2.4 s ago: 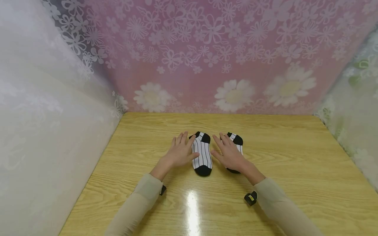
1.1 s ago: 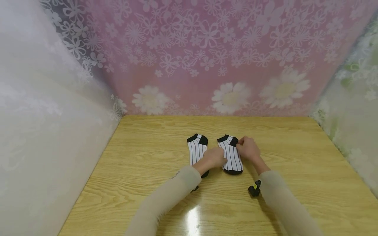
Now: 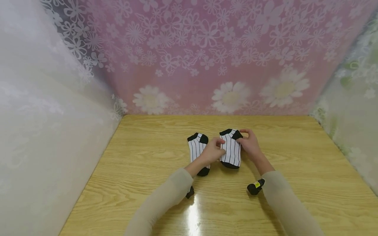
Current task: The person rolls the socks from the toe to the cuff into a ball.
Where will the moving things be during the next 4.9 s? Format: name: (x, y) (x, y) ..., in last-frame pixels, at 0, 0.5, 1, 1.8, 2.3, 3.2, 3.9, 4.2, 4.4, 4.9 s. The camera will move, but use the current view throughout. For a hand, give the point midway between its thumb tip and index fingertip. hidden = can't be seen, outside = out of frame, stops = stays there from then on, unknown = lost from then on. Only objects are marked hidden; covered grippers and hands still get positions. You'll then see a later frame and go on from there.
white striped sock with black heel and toe: (231, 149) (219, 145) (204, 150) (199, 153) (200, 153) (200, 152) stops
left hand: (228, 147) (220, 148) (206, 156) (201, 161) (201, 161) (202, 168) (204, 170) (204, 167) stops
right hand: (241, 135) (227, 134) (210, 138) (205, 140) (206, 142) (210, 172) (208, 173) (208, 169) stops

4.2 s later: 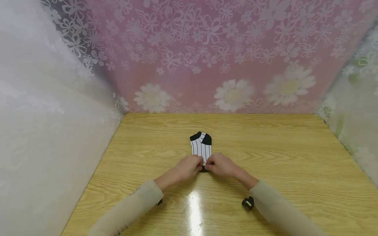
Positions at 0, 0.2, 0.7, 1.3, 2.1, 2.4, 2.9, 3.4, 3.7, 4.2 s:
left hand: (206, 167) (206, 167) (203, 167) (203, 166) (203, 163) (202, 159) (204, 159) (204, 157) stops
right hand: (210, 169) (211, 167) (210, 169) (210, 168) (209, 165) (209, 163) (209, 161) (209, 158) stops

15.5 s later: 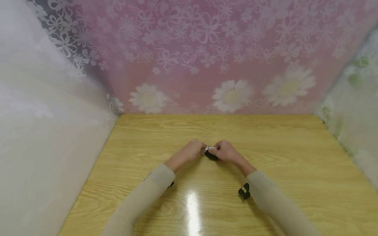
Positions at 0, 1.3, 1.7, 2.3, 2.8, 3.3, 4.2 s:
white striped sock with black heel and toe: (210, 153) (207, 154) (207, 150) (216, 146) (221, 134) (219, 134) (222, 138)
white striped sock with black heel and toe: (210, 153) (207, 154) (207, 150) (216, 146) (221, 134) (219, 134) (222, 138)
left hand: (210, 151) (208, 153) (210, 149) (218, 142) (217, 135) (223, 136) (225, 139)
right hand: (216, 152) (212, 154) (214, 152) (222, 144) (226, 137) (227, 141) (232, 136)

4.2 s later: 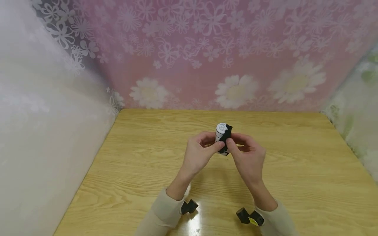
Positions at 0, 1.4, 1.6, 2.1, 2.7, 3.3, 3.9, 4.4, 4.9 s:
white striped sock with black heel and toe: (223, 138) (221, 141) (220, 143) (220, 140) (218, 139) (218, 138) (224, 147) (222, 148) (219, 142)
white striped sock with black heel and toe: (223, 138) (221, 141) (220, 143) (220, 140) (218, 139) (218, 138) (224, 147) (222, 148) (219, 142)
right hand: (233, 136) (229, 139) (229, 140) (226, 143) (226, 139) (225, 139) (229, 141) (227, 144) (222, 146)

